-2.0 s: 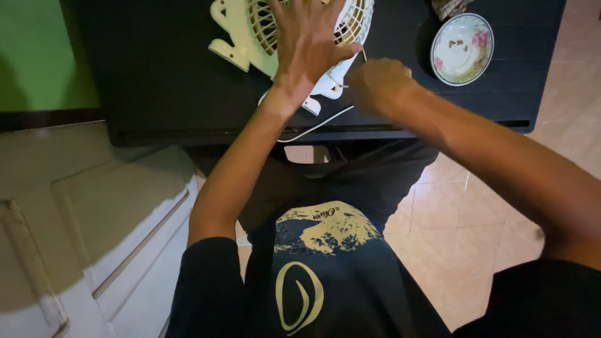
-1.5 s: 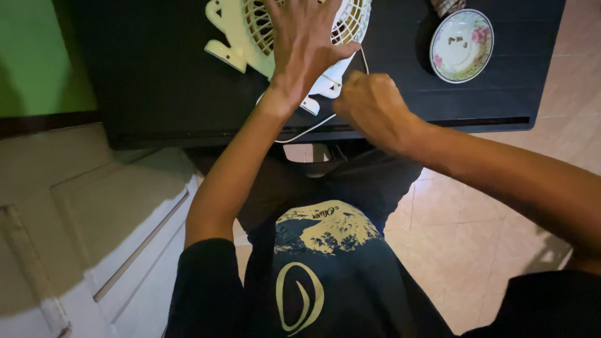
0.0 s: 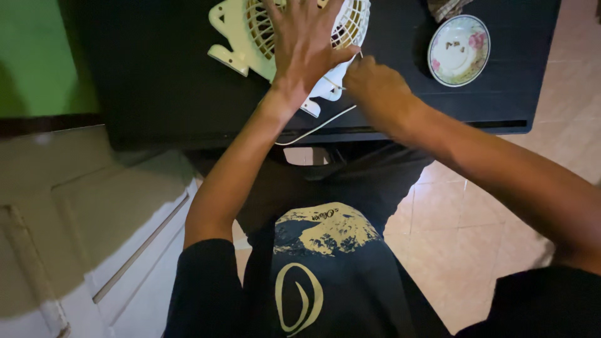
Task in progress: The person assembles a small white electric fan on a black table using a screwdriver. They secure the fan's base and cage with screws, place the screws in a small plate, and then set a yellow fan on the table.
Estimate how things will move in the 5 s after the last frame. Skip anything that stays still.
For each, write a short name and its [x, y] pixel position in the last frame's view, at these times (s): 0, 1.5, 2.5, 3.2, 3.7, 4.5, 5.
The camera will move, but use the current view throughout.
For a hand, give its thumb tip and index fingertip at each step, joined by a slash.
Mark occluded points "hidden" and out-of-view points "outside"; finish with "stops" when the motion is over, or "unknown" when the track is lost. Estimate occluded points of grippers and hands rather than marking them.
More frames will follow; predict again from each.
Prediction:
right hand: [360, 92]/[353, 78] [376, 109]/[382, 108] [368, 106]/[369, 106] [378, 104]/[379, 102] [368, 104]/[363, 98] [368, 108]/[369, 102] [362, 91]/[370, 90]

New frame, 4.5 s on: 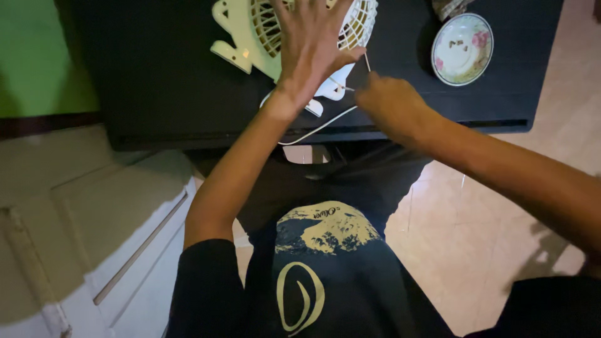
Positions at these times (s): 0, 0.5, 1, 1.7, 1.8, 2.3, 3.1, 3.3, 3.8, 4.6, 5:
small white electric fan: [301, 23] [306, 22] [305, 27] [304, 25] [303, 24] [305, 23] [307, 30] [309, 31] [306, 26] [312, 36] [322, 26]
thin metal screwdriver: [355, 90] [361, 86] [359, 89] [359, 89] [358, 88] [359, 90] [360, 93] [362, 91] [363, 88] [401, 72] [304, 97]
left hand: [368, 49]/outside [368, 45]/outside [366, 51]/outside [366, 49]/outside [365, 48]/outside [367, 49]/outside [369, 53]/outside [369, 53]/outside [372, 45]/outside [248, 74]/[245, 60] [286, 105]/[284, 94]
right hand: [372, 106]/[372, 100] [365, 89]/[374, 88] [388, 107]/[390, 102] [379, 112]/[382, 109] [378, 108]/[382, 105] [375, 108]/[372, 105] [378, 105]/[376, 102] [381, 109]/[388, 107] [368, 95]/[372, 91] [421, 99]/[410, 72] [329, 108]/[320, 95]

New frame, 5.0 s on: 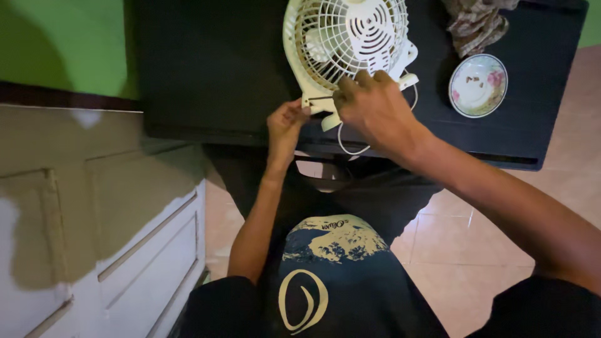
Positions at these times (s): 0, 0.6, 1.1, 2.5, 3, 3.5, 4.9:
small white electric fan: [347, 42] [344, 43] [345, 43] [344, 43] [343, 44] [340, 43] [325, 49]
thin metal screwdriver: [329, 98] [318, 105] [319, 101] [319, 105] [324, 106] [317, 109] [462, 85]
left hand: [307, 110]/[306, 101] [310, 112]/[308, 102] [312, 112]/[310, 101] [316, 116]/[313, 108] [318, 115]/[314, 109] [318, 118]/[315, 111] [276, 78]/[277, 77]
right hand: [351, 109]/[344, 97] [338, 113]/[337, 104] [341, 114]/[342, 104] [322, 115]/[326, 109] [338, 121]/[340, 117] [327, 118]/[330, 109] [454, 81]/[453, 83]

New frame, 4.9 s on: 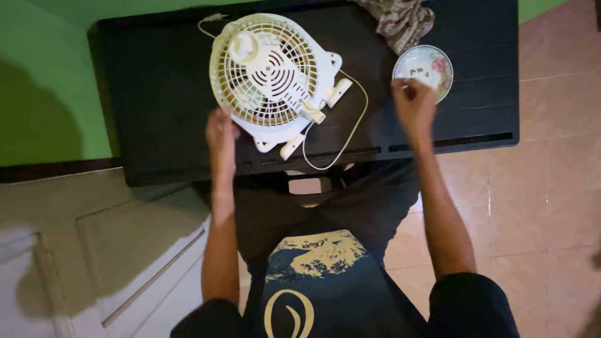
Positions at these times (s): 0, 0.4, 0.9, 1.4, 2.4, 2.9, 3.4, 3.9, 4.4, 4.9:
small white electric fan: [269, 77] [269, 74] [282, 82] [291, 97] [288, 102] [296, 99] [298, 99] stops
thin metal screwdriver: [404, 85] [430, 66] [438, 52] [389, 60] [261, 79] [254, 88] [252, 89] [231, 96] hidden hidden
left hand: [227, 111]/[232, 109] [210, 79]/[222, 76] [229, 96]/[232, 87] [247, 117]/[235, 105] [238, 95]/[237, 86] [247, 96]/[242, 92] [248, 98]/[246, 92] [254, 102]/[246, 93] [243, 102]/[246, 107] [248, 99]/[249, 106]
right hand: [394, 83]/[396, 85] [428, 74]/[434, 74] [430, 71]/[432, 73] [286, 79]/[286, 72] [278, 80]/[273, 74] [273, 86]/[269, 85] [271, 88]/[274, 87] [252, 92]/[254, 90] [246, 101]/[252, 98] [248, 104]/[251, 102]

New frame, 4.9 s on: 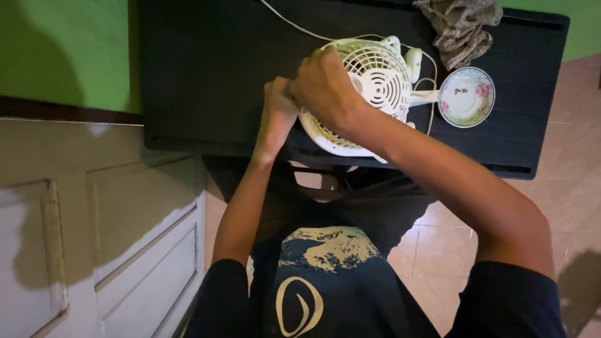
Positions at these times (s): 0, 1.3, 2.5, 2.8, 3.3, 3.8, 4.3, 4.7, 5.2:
left hand: [303, 91]/[303, 99] [313, 88]/[313, 95] [304, 95]/[305, 89] [309, 99]/[307, 93] [310, 97]/[309, 96] [312, 106]/[305, 86] stops
right hand: [309, 98]/[312, 96] [318, 93]/[320, 92] [317, 88]/[318, 90] [318, 88]/[321, 89] [312, 95]/[315, 97] [316, 95]/[321, 93] [325, 92]/[327, 93] [328, 92]/[330, 93] [315, 91]/[319, 91]

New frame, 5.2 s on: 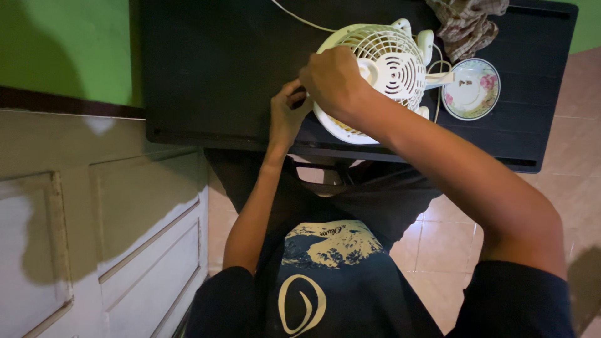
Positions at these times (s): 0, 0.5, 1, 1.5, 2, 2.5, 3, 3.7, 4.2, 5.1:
right hand: [318, 84]/[322, 84] [323, 77]/[325, 75] [331, 67]/[334, 67] [336, 68]/[341, 67] [338, 71]/[336, 70] [336, 75]/[334, 68] [334, 82]/[333, 70] [335, 75]/[333, 66] stops

